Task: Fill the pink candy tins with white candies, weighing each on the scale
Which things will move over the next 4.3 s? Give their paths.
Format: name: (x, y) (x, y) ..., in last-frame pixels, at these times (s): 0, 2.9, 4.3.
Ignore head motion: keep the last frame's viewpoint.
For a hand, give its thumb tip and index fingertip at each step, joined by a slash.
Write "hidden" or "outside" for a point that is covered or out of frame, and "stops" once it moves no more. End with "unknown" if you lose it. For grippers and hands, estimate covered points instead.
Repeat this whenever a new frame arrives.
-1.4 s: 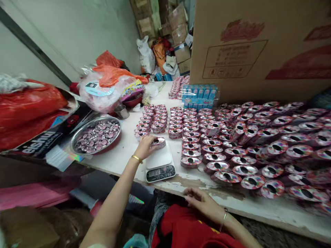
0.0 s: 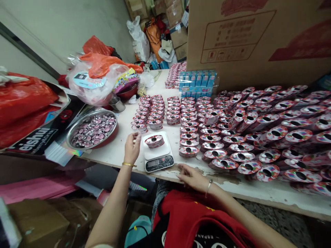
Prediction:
right hand: (177, 175)/(176, 167) outside (164, 131)/(166, 132)

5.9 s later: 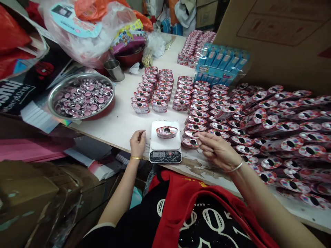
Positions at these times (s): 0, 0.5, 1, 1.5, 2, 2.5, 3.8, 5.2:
pink oval candy tin: (167, 132) (168, 133) (160, 107) (159, 109) stops
pink oval candy tin: (181, 105) (181, 105) (181, 105) (180, 103) (167, 131) stops
left hand: (144, 133)/(146, 131) (171, 137)/(171, 124) (163, 112)/(165, 103) (179, 105)/(179, 106) (166, 135)/(165, 129) (146, 141)/(146, 137) stops
right hand: (199, 137)/(195, 136) (204, 140)/(199, 140) (210, 142)/(204, 142) (216, 143)/(210, 144) (207, 147)/(201, 147) (188, 133)/(185, 133) (163, 119)/(160, 116) (176, 122)/(176, 122)

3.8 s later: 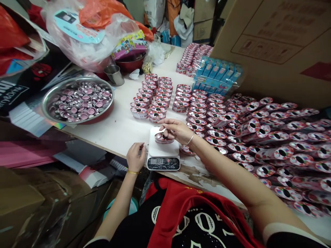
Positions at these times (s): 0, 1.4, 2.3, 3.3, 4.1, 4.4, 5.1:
pink oval candy tin: (164, 138) (164, 138) (166, 137) (135, 120) (139, 117) stops
pink oval candy tin: (180, 106) (180, 106) (180, 106) (180, 106) (179, 106) (165, 136) (164, 137)
left hand: (145, 147)/(145, 144) (145, 147)/(145, 144) (165, 144)/(165, 137) (139, 123)/(140, 115) (179, 106)/(179, 107) (170, 137)/(167, 135) (144, 148)/(145, 144)
right hand: (163, 126)/(160, 123) (176, 129)/(176, 129) (182, 131)/(180, 132) (194, 146)/(189, 147) (212, 148)/(208, 146) (202, 156)/(196, 154) (174, 140)/(172, 140)

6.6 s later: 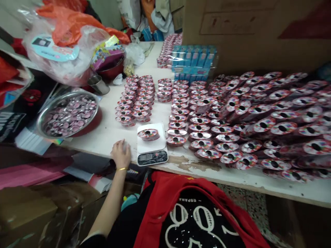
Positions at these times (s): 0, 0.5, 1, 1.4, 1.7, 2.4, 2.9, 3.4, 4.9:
left hand: (123, 148)/(120, 143) (238, 115)/(231, 100) (143, 146)/(142, 141) (126, 148)/(124, 144) (126, 147)/(124, 144) (127, 147)/(124, 145) (126, 147)/(124, 144) (126, 147)/(124, 144) (157, 97)/(159, 95)

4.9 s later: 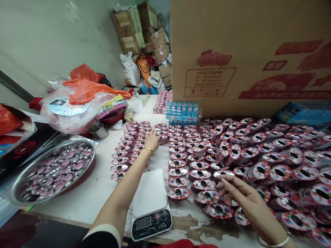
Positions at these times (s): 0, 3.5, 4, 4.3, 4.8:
pink oval candy tin: (162, 138) (148, 189) stops
handful of white candies: hidden (247, 164) (147, 185) (147, 183) (155, 181)
left hand: (159, 141)/(162, 138) (127, 200)/(126, 198) (126, 205)/(128, 201) stops
right hand: (223, 181)/(217, 178) (248, 160)/(244, 160) (144, 190)/(144, 189) (145, 191)/(145, 185) (150, 175)/(152, 180)

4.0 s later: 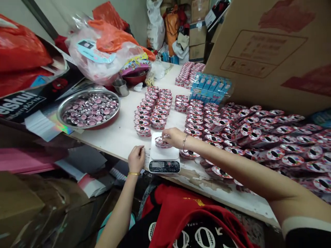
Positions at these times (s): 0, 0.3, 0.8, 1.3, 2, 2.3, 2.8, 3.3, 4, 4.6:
pink oval candy tin: (163, 142) (163, 142) (163, 142) (163, 142) (163, 142) (163, 142) (163, 142) (165, 141) (154, 126) (153, 124)
handful of white candies: (166, 136) (166, 136) (177, 133) hidden hidden hidden hidden hidden hidden hidden
left hand: (144, 149)/(145, 147) (144, 148)/(145, 147) (145, 148)/(146, 147) (156, 149)/(154, 137) (159, 146)/(157, 134) (148, 147)/(147, 137) (161, 149)/(160, 138) (167, 145)/(167, 133) (155, 125)/(158, 120) (153, 125)/(161, 117)
right hand: (163, 139)/(163, 139) (163, 140)/(163, 137) (173, 128)/(174, 132) (176, 140)/(177, 143) (161, 135)/(164, 138) (172, 130)/(174, 132) (187, 138)/(187, 138) (187, 138)/(187, 142) (199, 139)/(195, 145) (201, 140)/(197, 146)

